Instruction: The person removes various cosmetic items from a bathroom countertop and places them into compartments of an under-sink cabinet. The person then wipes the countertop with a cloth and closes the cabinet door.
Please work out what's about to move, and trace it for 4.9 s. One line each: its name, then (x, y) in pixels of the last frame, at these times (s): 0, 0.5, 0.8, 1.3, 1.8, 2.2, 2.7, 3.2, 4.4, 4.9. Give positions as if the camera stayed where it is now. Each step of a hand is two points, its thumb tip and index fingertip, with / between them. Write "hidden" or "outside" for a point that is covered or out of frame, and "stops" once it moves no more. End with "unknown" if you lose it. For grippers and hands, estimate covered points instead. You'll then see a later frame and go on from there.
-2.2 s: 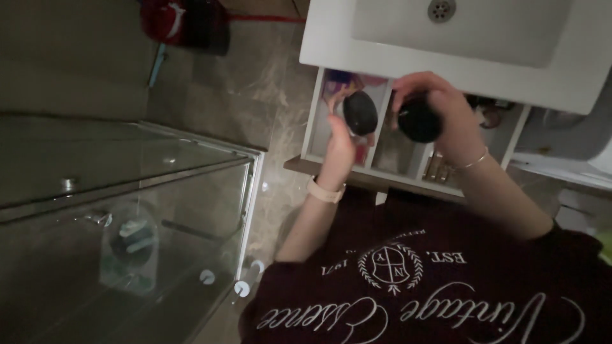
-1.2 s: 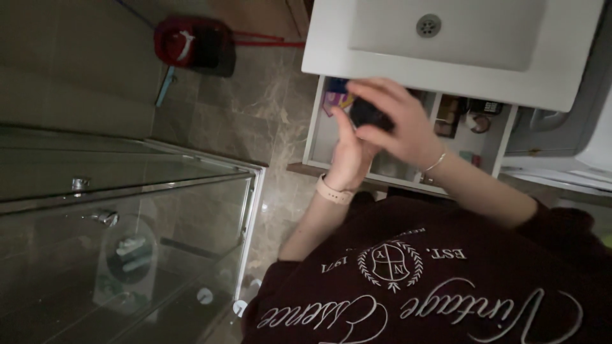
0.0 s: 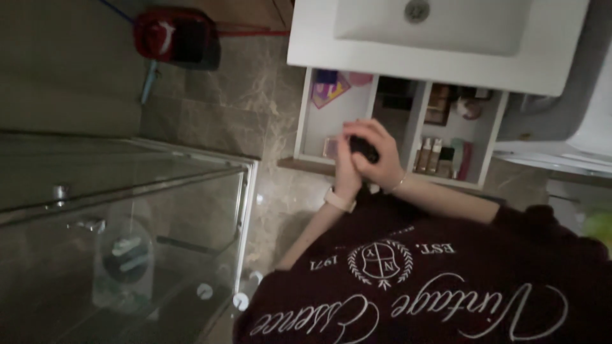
round powder jar: (362, 151) (361, 160) (343, 122) hidden hidden hidden hidden hidden hidden hidden
black round jar lid: (364, 148) (362, 157) (345, 119) hidden hidden hidden hidden hidden hidden hidden
brown rectangular compact: hidden hidden hidden hidden hidden hidden outside outside (519, 151) (397, 154)
left hand: (342, 134)/(360, 127) (353, 151)/(363, 140) (328, 142)/(329, 140) (306, 157)/(313, 149) (317, 146)/(327, 141) (328, 134)/(337, 134) (458, 122)/(462, 126) (537, 142)/(533, 147) (515, 156)/(503, 143) (394, 156)/(384, 149)
right hand: (350, 160)/(344, 134) (350, 167)/(346, 140) (348, 138)/(341, 105) (349, 90)/(344, 70) (348, 93)/(344, 76) (361, 136)/(357, 125) (538, 143)/(538, 133) outside (509, 169)/(511, 137) (405, 156)/(405, 140)

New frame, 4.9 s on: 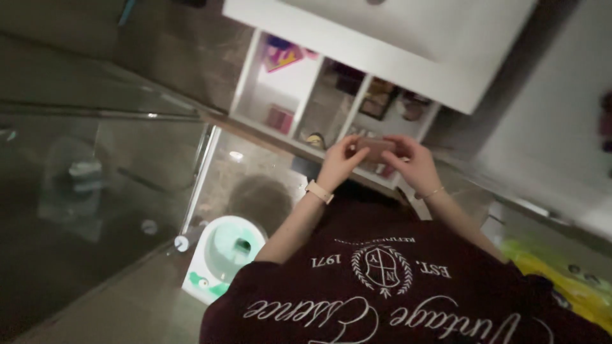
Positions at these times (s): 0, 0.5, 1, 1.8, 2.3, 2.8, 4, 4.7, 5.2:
brown rectangular compact: (375, 149) (310, 93) (305, 89) (300, 92) (273, 102) stops
pink rectangular compact: (610, 128) (610, 128) (610, 128) (610, 128) (610, 128) hidden (589, 126) (405, 129) (297, 102)
left hand: (370, 150)/(363, 138) (288, 133)/(287, 123) (259, 138)/(261, 131) (266, 121)/(270, 114) (335, 101)/(343, 97) (447, 140)/(450, 142) (447, 143)/(450, 141) (394, 143)/(390, 133) (253, 145)/(259, 138)
right hand: (382, 154)/(388, 137) (318, 86)/(323, 81) (302, 83)/(308, 76) (303, 91)/(302, 77) (414, 131)/(410, 122) (611, 115)/outside (562, 134)/outside (402, 146)/(414, 109) (303, 101)/(307, 87)

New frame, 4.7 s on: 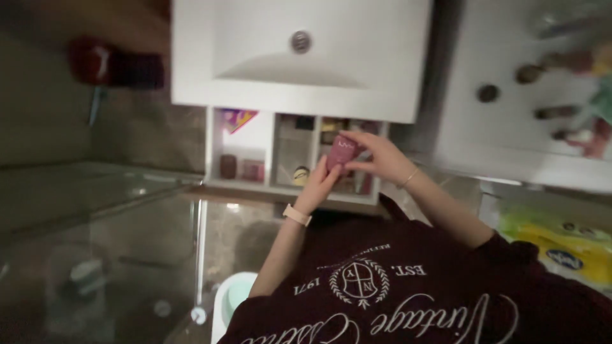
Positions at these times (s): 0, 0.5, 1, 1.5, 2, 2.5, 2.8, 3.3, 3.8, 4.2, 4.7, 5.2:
pink rectangular compact: (342, 153) (248, 157) (235, 161) (232, 158) (206, 181) stops
dark round eyeshadow pot: (488, 94) (488, 94) (488, 94) (488, 94) (488, 94) (488, 94) (461, 109) (396, 171) (249, 173) (243, 165) (240, 166) (230, 175)
left hand: (343, 166)/(338, 157) (218, 213)/(223, 204) (184, 213)/(192, 204) (182, 202)/(193, 193) (237, 166)/(250, 158) (363, 170)/(371, 163) (375, 177)/(381, 168) (364, 177)/(361, 161) (260, 167)/(253, 157) (259, 162)/(255, 157) (250, 165)/(254, 165) (246, 153)/(243, 148)
right hand: (345, 169)/(344, 132) (257, 153)/(258, 138) (240, 158)/(242, 147) (237, 154)/(239, 141) (310, 165)/(304, 158) (456, 127)/(457, 115) (446, 111)/(458, 88) (385, 174)/(384, 149) (331, 182)/(327, 162) (299, 178)/(296, 166) (297, 183)/(296, 174) (302, 169)/(300, 160)

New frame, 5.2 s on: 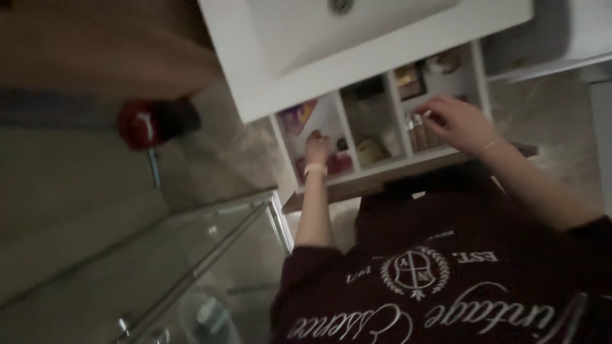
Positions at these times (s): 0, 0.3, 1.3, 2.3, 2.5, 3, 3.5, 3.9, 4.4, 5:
bronze round eyeshadow pot: hidden hidden outside (319, 158) (321, 159) hidden hidden hidden hidden hidden
pale gold round eyeshadow pot: outside outside outside outside outside outside outside (610, 8) (466, 115) (345, 164)
left hand: (326, 134)/(319, 130) (335, 123)/(327, 110) (474, 103)/(472, 91) (323, 156)/(320, 151) (318, 159)/(320, 152) (314, 144)/(313, 146) (423, 102)/(430, 97) (490, 109)/(498, 102) (452, 122)/(442, 106) (348, 158)/(342, 149)
right hand: (424, 122)/(419, 112) (463, 91)/(458, 83) (561, 13)/outside (414, 147)/(406, 124) (417, 149)/(412, 127) (427, 134)/(424, 114) (568, 3)/outside outside (452, 133)/(451, 102) (364, 175)/(368, 155)

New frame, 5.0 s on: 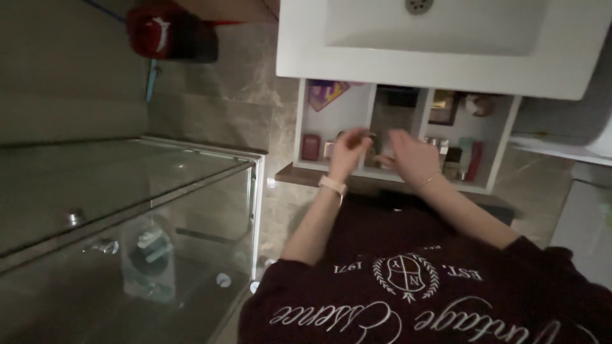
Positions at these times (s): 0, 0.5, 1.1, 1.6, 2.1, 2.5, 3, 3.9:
pale gold round eyeshadow pot: (368, 140) hidden hidden hidden hidden hidden hidden (318, 161)
small makeup bottle with black cap: hidden hidden hidden hidden hidden outside (606, 122) (334, 166)
left hand: (369, 139)/(366, 129) (328, 127)/(326, 124) (316, 128)/(323, 126) (333, 138)/(333, 126) (309, 137)/(301, 122) (376, 120)/(375, 100) (493, 140)/(494, 130) (346, 168)/(340, 157)
right hand: (382, 158)/(393, 140) (406, 148)/(415, 138) (407, 145)/(413, 141) (414, 144)/(417, 140) (435, 142)/(440, 136) outside (577, 129)/(591, 113) (347, 158)/(349, 142)

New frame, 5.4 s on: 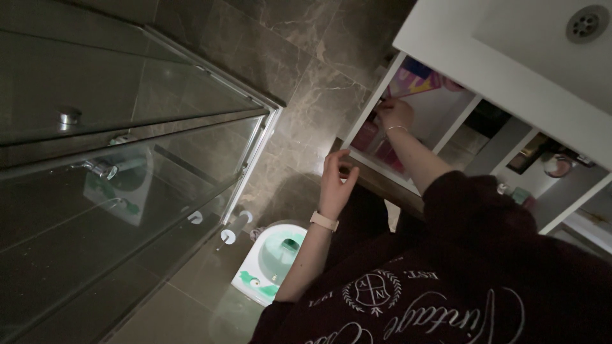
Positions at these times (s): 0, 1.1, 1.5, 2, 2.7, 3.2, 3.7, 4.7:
small makeup bottle with black cap: (377, 110) (372, 160) (369, 182) stops
small pink cosmetic tube: outside outside outside (602, 273) (491, 244) (416, 192) (400, 131) (387, 154)
left hand: (355, 168)/(348, 153) (423, 191)/(428, 179) (511, 264)/(516, 256) (526, 294)/(533, 290) (521, 290)/(523, 268) (431, 215)/(424, 197) (383, 193)/(374, 176) (385, 188)/(380, 175)
right hand: (377, 108)/(380, 105) (501, 238)/(500, 231) (609, 312)/outside outside (519, 294)/(537, 291) (431, 230)/(435, 215) (401, 142)/(413, 133) (396, 160)/(398, 146)

